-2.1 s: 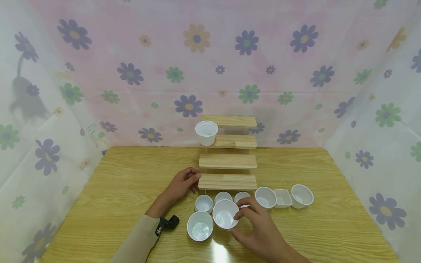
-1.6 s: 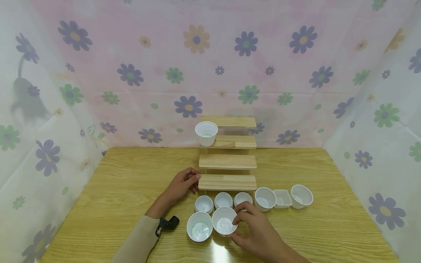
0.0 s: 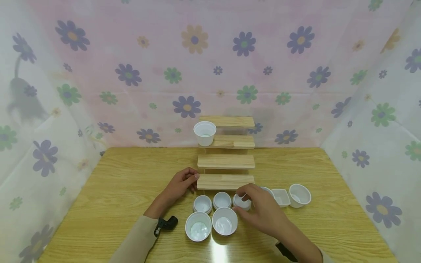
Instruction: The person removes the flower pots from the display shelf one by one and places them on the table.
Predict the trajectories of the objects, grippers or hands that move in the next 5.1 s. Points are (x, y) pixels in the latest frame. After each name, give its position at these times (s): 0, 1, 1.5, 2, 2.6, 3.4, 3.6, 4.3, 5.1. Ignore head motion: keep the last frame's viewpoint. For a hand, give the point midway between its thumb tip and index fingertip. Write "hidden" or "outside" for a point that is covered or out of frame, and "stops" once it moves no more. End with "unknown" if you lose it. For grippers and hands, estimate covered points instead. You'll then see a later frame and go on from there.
right hand: (231, 201) (226, 177) (224, 167) (220, 155) (217, 143) (210, 139) (209, 138) (200, 137) (202, 140)

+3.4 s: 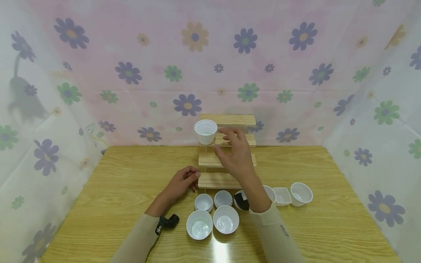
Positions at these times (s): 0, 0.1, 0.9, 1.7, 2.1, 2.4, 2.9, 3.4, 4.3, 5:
white round plastic pot: (206, 131) (206, 131) (206, 131) (206, 131) (206, 132) (207, 134) (211, 139) (213, 144) (219, 154) (225, 161)
right hand: (211, 138) (210, 137) (201, 136) (203, 138) (203, 138) (204, 140) (208, 145) (211, 151) (217, 161) (224, 170)

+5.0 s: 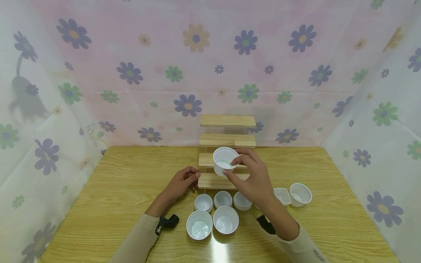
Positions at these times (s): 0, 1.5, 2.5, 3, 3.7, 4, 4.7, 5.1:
white round plastic pot: (226, 161) (229, 173) (238, 187) (245, 192) (250, 204) (252, 208) (256, 217) (254, 219)
right hand: (224, 170) (229, 184) (238, 197) (243, 202) (249, 212) (252, 217) (256, 226) (255, 230)

